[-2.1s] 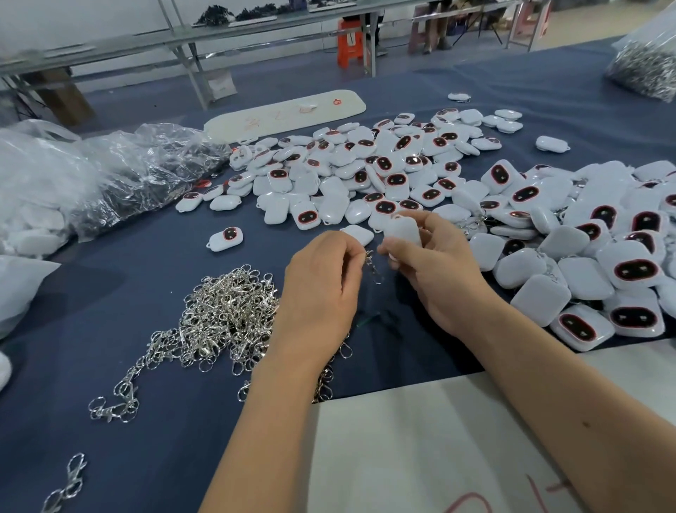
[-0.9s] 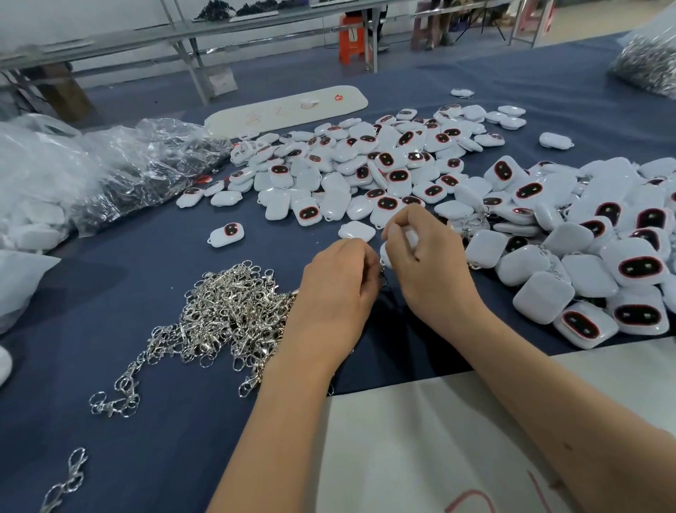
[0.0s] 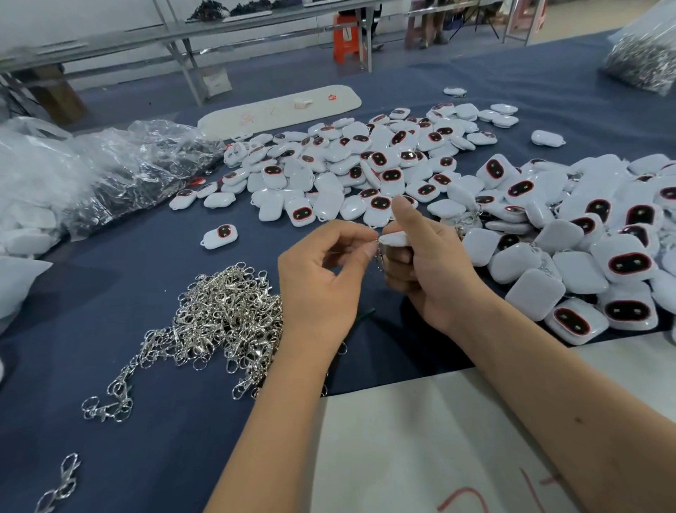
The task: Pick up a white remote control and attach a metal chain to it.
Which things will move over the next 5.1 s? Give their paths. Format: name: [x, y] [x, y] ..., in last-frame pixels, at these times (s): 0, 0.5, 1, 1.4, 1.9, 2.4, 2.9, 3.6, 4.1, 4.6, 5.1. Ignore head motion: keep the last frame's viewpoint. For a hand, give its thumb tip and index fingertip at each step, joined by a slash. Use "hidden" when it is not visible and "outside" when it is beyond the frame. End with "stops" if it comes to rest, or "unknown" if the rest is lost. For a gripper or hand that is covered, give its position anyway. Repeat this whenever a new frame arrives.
white remote control: [396, 239] [396, 242] [409, 238] [408, 237] [399, 246] [406, 237] [417, 240] [415, 238] [487, 199] [474, 242] [474, 242]
metal clasp chain: [378, 257] [374, 264] [380, 251] [388, 264] [373, 264] [383, 252] [362, 254] [386, 250] [419, 254] [454, 258] [454, 258]
white remote control: [349, 230] [349, 230] [349, 230] [349, 230] [349, 230] [349, 230] [349, 230] [349, 230] [349, 230] [344, 238] [380, 266]
metal clasp chain: hidden hidden hidden hidden hidden hidden hidden hidden hidden [324, 286] [336, 238]
left hand: [369, 246]/[373, 236] [363, 251]/[374, 247] [371, 246]/[377, 246] [377, 249]/[377, 244] [356, 266]/[371, 268] [377, 247]/[379, 242] [377, 253]/[392, 251] [371, 249]/[382, 258] [337, 262]/[325, 252] [320, 273]/[318, 281] [333, 239]/[332, 236]
right hand: [393, 196]/[402, 246] [403, 185]/[396, 251] [408, 187]/[408, 243] [402, 190]/[412, 240] [381, 202]/[399, 254] [396, 198]/[412, 239] [426, 189]/[414, 243] [412, 191]/[426, 244] [441, 196]/[503, 170] [340, 275]/[331, 240] [387, 244]/[358, 229]

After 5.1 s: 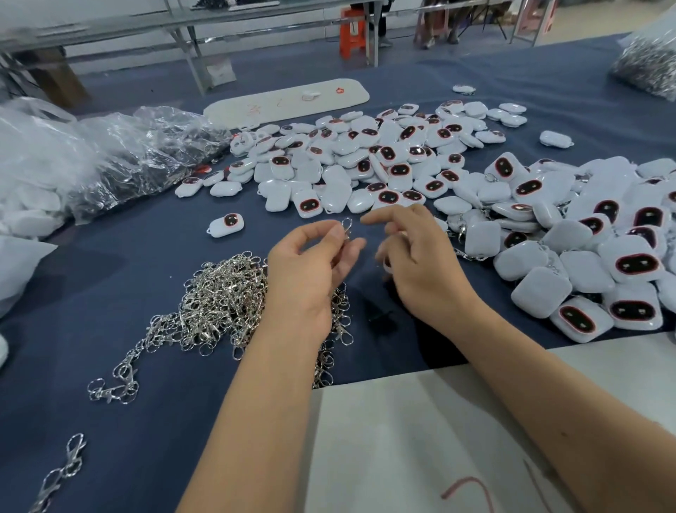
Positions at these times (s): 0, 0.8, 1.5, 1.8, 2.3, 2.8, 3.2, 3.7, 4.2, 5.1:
white remote control: [393, 257] [415, 245] [405, 253] hidden hidden hidden hidden hidden hidden [415, 248]
metal clasp chain: [345, 230] [355, 236] [366, 249] [363, 257] [363, 263] [363, 264] [364, 266] [364, 265] [364, 264] [366, 250]
left hand: [342, 230]/[342, 227] [347, 237]/[344, 235] [358, 244]/[364, 251] [355, 250]/[359, 256] [356, 257]/[359, 262] [355, 260]/[360, 264] [356, 259]/[361, 263] [358, 258]/[362, 263] [358, 256]/[362, 260] [356, 245]/[366, 245]
right hand: [396, 237]/[367, 221] [373, 233]/[371, 238] [377, 245]/[371, 247] [374, 253]/[370, 256] [372, 255]/[368, 261] [372, 257]/[369, 264] [371, 257]/[370, 266] [374, 259]/[373, 265] [375, 259]/[373, 263] [373, 246]/[368, 249]

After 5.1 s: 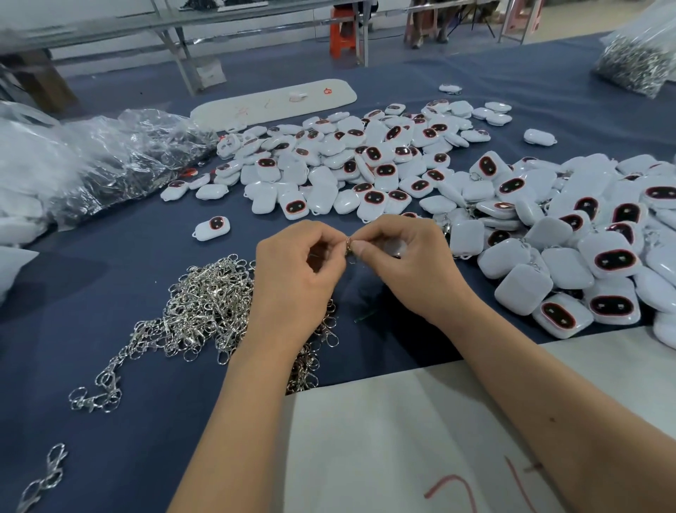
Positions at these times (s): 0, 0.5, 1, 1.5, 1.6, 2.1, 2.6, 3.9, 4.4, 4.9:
white remote control: [394, 249] [391, 248] [394, 245] [397, 242] [399, 240] [395, 245] [395, 247] [391, 231] [385, 220] [388, 238]
metal clasp chain: [350, 251] [350, 252] [348, 253] [354, 247] [354, 245] [351, 247] [352, 249] [349, 249] [347, 252] [358, 264]
left hand: [340, 247]/[349, 246] [340, 250]/[347, 254] [337, 247]/[346, 256] [344, 241]/[350, 242] [342, 238]/[351, 239] [341, 237]/[349, 238] [341, 239]/[352, 242] [333, 248]/[343, 250] [331, 247]/[342, 251] [343, 255]/[354, 259]
right hand: [357, 247]/[352, 250] [357, 250]/[356, 254] [357, 234]/[362, 249] [361, 241]/[358, 244] [363, 238]/[360, 240] [360, 240]/[358, 242] [360, 242]/[359, 246] [361, 235]/[390, 205] [361, 227]/[372, 212] [378, 218]/[378, 242]

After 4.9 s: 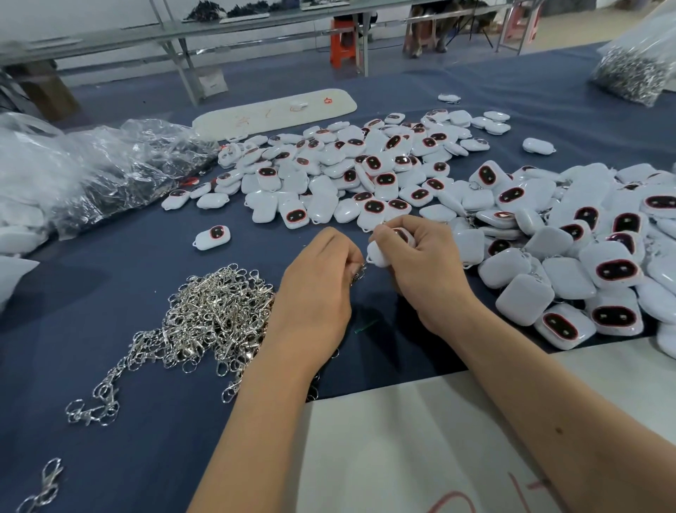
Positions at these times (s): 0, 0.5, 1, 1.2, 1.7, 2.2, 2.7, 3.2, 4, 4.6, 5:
white remote control: [389, 248] [387, 251] [392, 245] [390, 246] [390, 246] [381, 246] [382, 240] [376, 241] [374, 237] [376, 224] [370, 235]
metal clasp chain: [358, 274] [361, 276] [368, 255] [359, 255] [358, 261] [354, 259] [360, 246] [351, 257] [353, 262] [353, 244] [344, 260]
left hand: [344, 265]/[354, 269] [341, 273]/[354, 277] [357, 255]/[363, 257] [368, 261]/[371, 248] [361, 262]/[367, 260] [358, 265]/[356, 264] [347, 247]/[359, 249] [342, 255]/[348, 261] [338, 260]/[346, 267] [343, 245]/[357, 255] [344, 256]/[349, 263]
right hand: [379, 227]/[378, 251] [376, 237]/[376, 259] [386, 230]/[385, 248] [387, 229]/[385, 245] [382, 225]/[382, 247] [372, 222]/[371, 245] [380, 219]/[366, 230] [362, 239]/[359, 239] [358, 238]/[354, 231] [370, 227]/[355, 214] [359, 239]/[354, 222]

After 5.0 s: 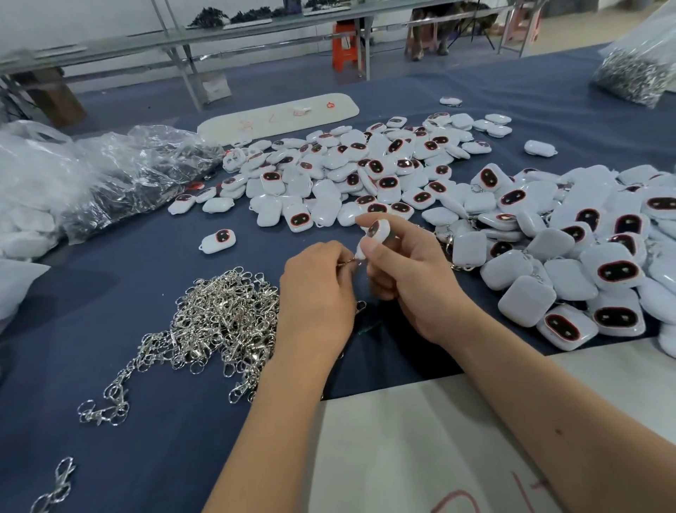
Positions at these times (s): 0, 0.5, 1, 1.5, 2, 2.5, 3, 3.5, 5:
white remote control: [373, 238] [447, 238] [465, 227] stops
white remote control: [375, 213] [375, 213] [365, 232] [363, 277] [398, 259] [392, 260] stops
metal clasp chain: [358, 307] [358, 307] [351, 306] [323, 254] [352, 252] [353, 249] [354, 261] stops
left hand: [348, 259]/[353, 266] [360, 265]/[361, 272] [369, 313]/[354, 303] [323, 257]/[317, 253] [345, 250]/[340, 251] [343, 250]/[336, 254] [351, 262]/[355, 263] [344, 251]/[349, 255] [348, 265]/[353, 271]
right hand: [363, 242]/[358, 225] [427, 229]/[485, 171] [367, 273]/[356, 221] [347, 273]/[361, 248] [360, 251]/[357, 267] [360, 254]/[361, 262] [363, 261]/[357, 260] [356, 258]/[353, 261] [358, 262]/[350, 262]

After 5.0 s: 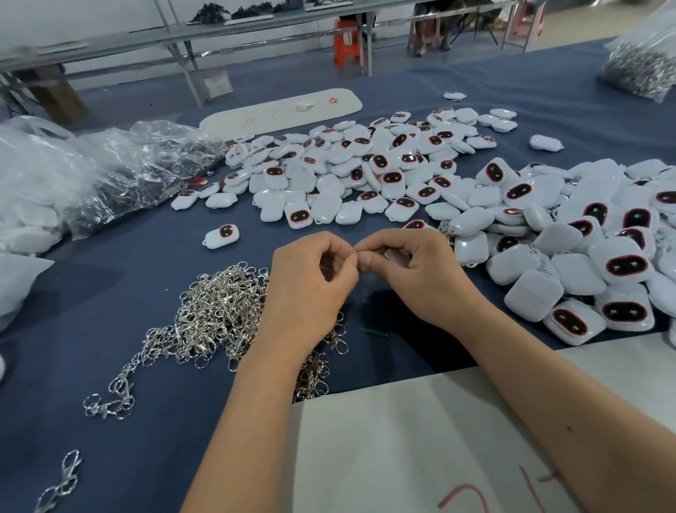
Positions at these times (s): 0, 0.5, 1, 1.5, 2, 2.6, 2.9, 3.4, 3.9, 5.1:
metal clasp chain: [357, 260] [361, 259] [366, 252] [355, 270] [358, 269] [361, 265] [361, 265] [357, 268] [366, 257] [361, 244]
left hand: [352, 260]/[358, 266] [352, 251]/[358, 255] [357, 246]/[363, 250] [350, 256]/[357, 266] [342, 261]/[353, 264] [348, 262]/[356, 261] [348, 261]/[357, 263] [344, 258]/[351, 266] [359, 251]/[364, 256] [343, 240]/[354, 245]
right hand: [363, 257]/[355, 257] [368, 250]/[362, 255] [371, 249]/[370, 252] [367, 263]/[363, 266] [367, 261]/[364, 262] [369, 260]/[365, 261] [369, 260]/[365, 262] [368, 256]/[368, 259] [373, 250]/[371, 250] [365, 242]/[364, 245]

